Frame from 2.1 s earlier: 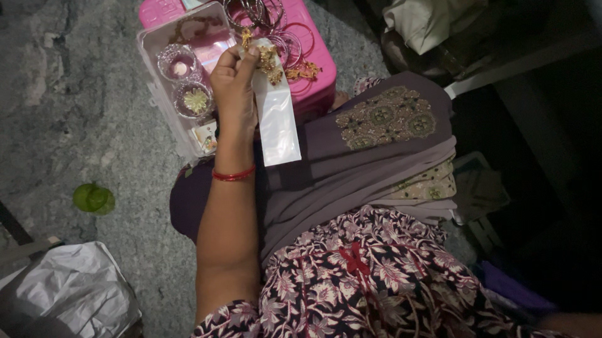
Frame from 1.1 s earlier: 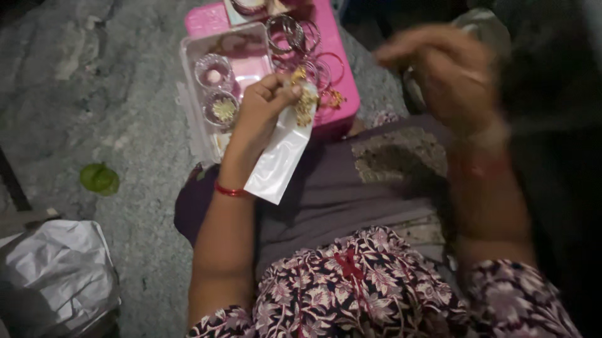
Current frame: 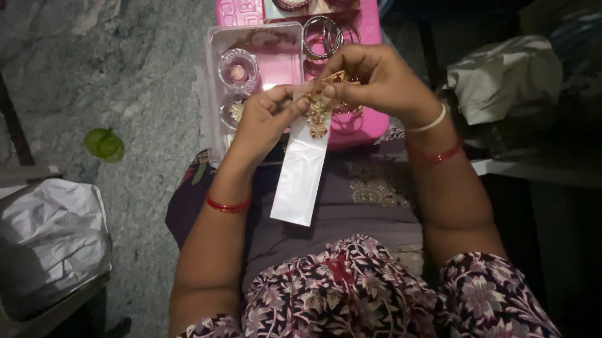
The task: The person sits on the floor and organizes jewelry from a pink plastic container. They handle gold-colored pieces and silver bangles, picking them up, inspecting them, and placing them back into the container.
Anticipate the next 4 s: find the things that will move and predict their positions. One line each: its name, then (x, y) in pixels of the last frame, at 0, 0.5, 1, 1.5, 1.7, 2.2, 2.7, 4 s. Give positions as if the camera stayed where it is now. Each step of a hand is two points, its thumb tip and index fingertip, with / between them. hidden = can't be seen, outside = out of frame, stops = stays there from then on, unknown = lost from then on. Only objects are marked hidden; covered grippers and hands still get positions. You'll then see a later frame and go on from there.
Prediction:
gold necklace with pendant: (320, 108) (310, 102) (311, 99) (314, 102) (315, 102) (316, 102) (320, 101) (330, 101)
white-backed clear plastic pouch: (302, 163) (302, 154) (308, 150) (296, 153) (295, 154) (297, 153) (303, 152) (297, 154)
left hand: (304, 103)/(312, 91) (289, 80)/(301, 95) (297, 81)/(308, 95) (303, 84)/(314, 80) (302, 84)/(316, 79) (306, 85)/(318, 78) (309, 86)/(320, 79) (313, 105)/(340, 100)
right hand: (329, 92)/(324, 82) (321, 94)/(321, 82) (325, 94)/(324, 79) (327, 95)/(323, 85) (323, 95)/(327, 82) (324, 100)/(325, 91) (324, 99)/(325, 92) (334, 108)/(331, 101)

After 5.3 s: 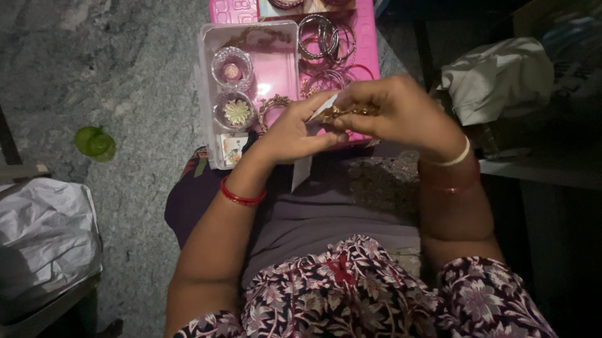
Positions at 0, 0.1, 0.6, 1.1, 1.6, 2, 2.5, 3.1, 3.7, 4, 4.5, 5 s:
gold necklace with pendant: (331, 114) (330, 115) (331, 113) (327, 112) (328, 94) (330, 97) (330, 100) (329, 107) (327, 108) (332, 103) (331, 111) (337, 96)
white-backed clear plastic pouch: (305, 154) (303, 158) (303, 157) (303, 159) (304, 149) (303, 151) (305, 150) (302, 144) (303, 141) (308, 138) (305, 141) (304, 141)
left hand: (338, 139)/(346, 93) (338, 140)/(345, 92) (333, 137)/(344, 82) (336, 139)/(348, 74) (332, 122)/(333, 79) (336, 121)/(333, 80) (326, 122)/(336, 76) (313, 89)/(339, 88) (309, 90)/(343, 92) (308, 95)/(347, 102) (308, 103)/(344, 116) (310, 89)/(346, 98)
right hand: (341, 122)/(337, 112) (340, 120)/(335, 112) (338, 122)/(338, 112) (334, 115)/(336, 110) (342, 97)/(342, 84) (341, 101)/(347, 96) (341, 102)/(340, 95) (343, 111)/(338, 105) (338, 106)/(336, 104) (342, 105)/(348, 97) (346, 111)/(346, 112) (339, 111)/(339, 84)

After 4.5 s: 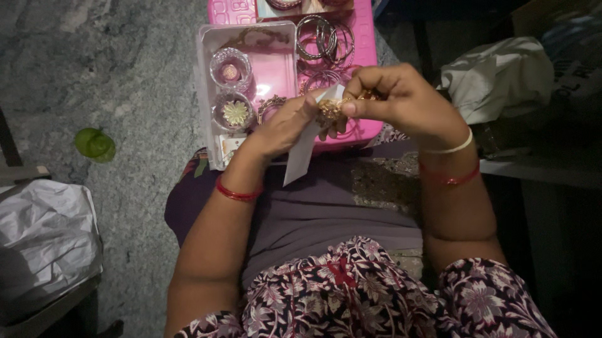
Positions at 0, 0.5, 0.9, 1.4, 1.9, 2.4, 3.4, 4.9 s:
gold necklace with pendant: (330, 110) (336, 95) (328, 99) (329, 102) (327, 111) (331, 101) (338, 104) (334, 122)
white-backed clear plastic pouch: (305, 141) (304, 140) (304, 138) (307, 139) (307, 144) (311, 118) (314, 116) (312, 133)
left hand: (308, 102)/(344, 115) (309, 88)/(345, 97) (305, 89)/(340, 109) (307, 101)/(348, 102) (328, 133)/(350, 97) (332, 128)/(349, 96) (334, 127)/(350, 105) (338, 150)/(354, 128)
right hand: (346, 110)/(346, 112) (339, 110)/(339, 83) (339, 112)/(347, 101) (340, 101)/(349, 105) (339, 118)/(344, 112) (341, 109)/(350, 98) (365, 97)/(364, 82) (346, 113)/(346, 63)

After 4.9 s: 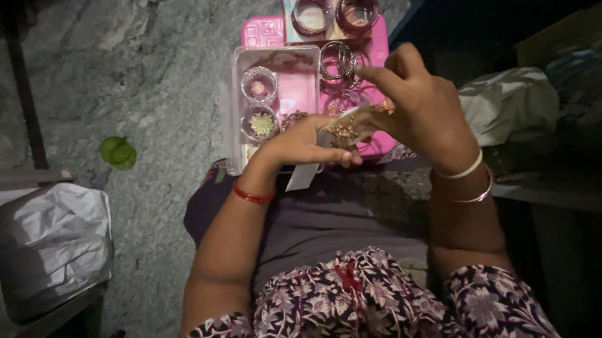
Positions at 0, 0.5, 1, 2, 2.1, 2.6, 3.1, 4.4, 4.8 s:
gold necklace with pendant: (346, 130) (337, 136) (335, 137) (342, 76) (342, 82) (338, 75) (329, 78) (316, 71) (320, 69)
white-backed clear plastic pouch: (325, 139) (323, 142) (320, 146) (304, 60) (304, 61) (306, 55) (300, 52) (296, 45) (293, 47)
left hand: (349, 156)/(364, 136) (344, 163)/(355, 146) (345, 158)/(360, 134) (309, 81)/(318, 81) (309, 80)/(315, 88) (317, 86)/(319, 86) (318, 86)/(321, 86) (301, 77)/(303, 91) (309, 84)/(310, 95)
right hand: (358, 121)/(360, 75) (355, 137)/(358, 111) (352, 135)/(356, 118) (359, 86)/(367, 75) (357, 96)/(360, 77) (353, 91)/(360, 83) (342, 101)/(352, 94) (326, 94)/(327, 104) (323, 89)/(339, 91)

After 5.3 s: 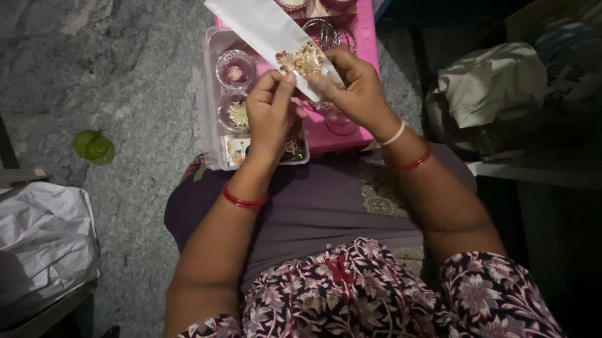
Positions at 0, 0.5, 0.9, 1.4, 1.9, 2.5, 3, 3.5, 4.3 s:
gold necklace with pendant: (304, 60) (301, 61) (296, 64) (298, 62) (297, 62) (294, 73) (280, 70) (270, 72) (242, 74)
white-backed clear plastic pouch: (276, 36) (278, 37) (268, 52) (280, 40) (270, 45) (266, 57) (262, 56) (252, 63) (210, 60)
left hand: (289, 76)/(295, 85) (286, 70)/(293, 80) (300, 81)/(305, 84) (287, 74)/(297, 80) (300, 83)/(305, 81) (264, 66)/(287, 48) (268, 77)/(292, 50) (241, 66)/(272, 40) (216, 66)/(235, 27)
right hand: (313, 79)/(314, 67) (317, 74)/(311, 81) (312, 73)/(318, 74) (309, 80)/(316, 85) (307, 75)/(311, 56) (305, 84)/(310, 80) (296, 92)/(302, 80) (306, 107)/(305, 87) (321, 125)/(318, 118)

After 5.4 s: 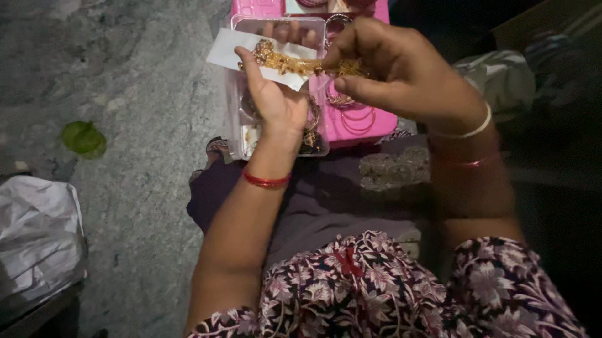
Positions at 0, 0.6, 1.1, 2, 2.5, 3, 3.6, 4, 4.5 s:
gold necklace with pendant: (280, 62) (277, 66) (268, 65) (250, 61) (265, 62) (252, 62) (246, 60) (266, 67) (260, 66)
left hand: (235, 52)/(271, 21) (237, 52)/(272, 23) (240, 53)/(272, 27) (260, 48)/(268, 26) (254, 49)/(277, 23) (254, 52)/(274, 27) (257, 46)/(258, 23) (252, 49)/(267, 29) (255, 47)/(275, 23)
right hand: (337, 85)/(330, 62) (321, 84)/(319, 55) (306, 75)/(305, 46) (345, 90)/(346, 67) (328, 78)/(323, 56) (304, 79)/(302, 65) (324, 92)/(322, 60) (359, 76)/(359, 63) (320, 67)/(324, 59)

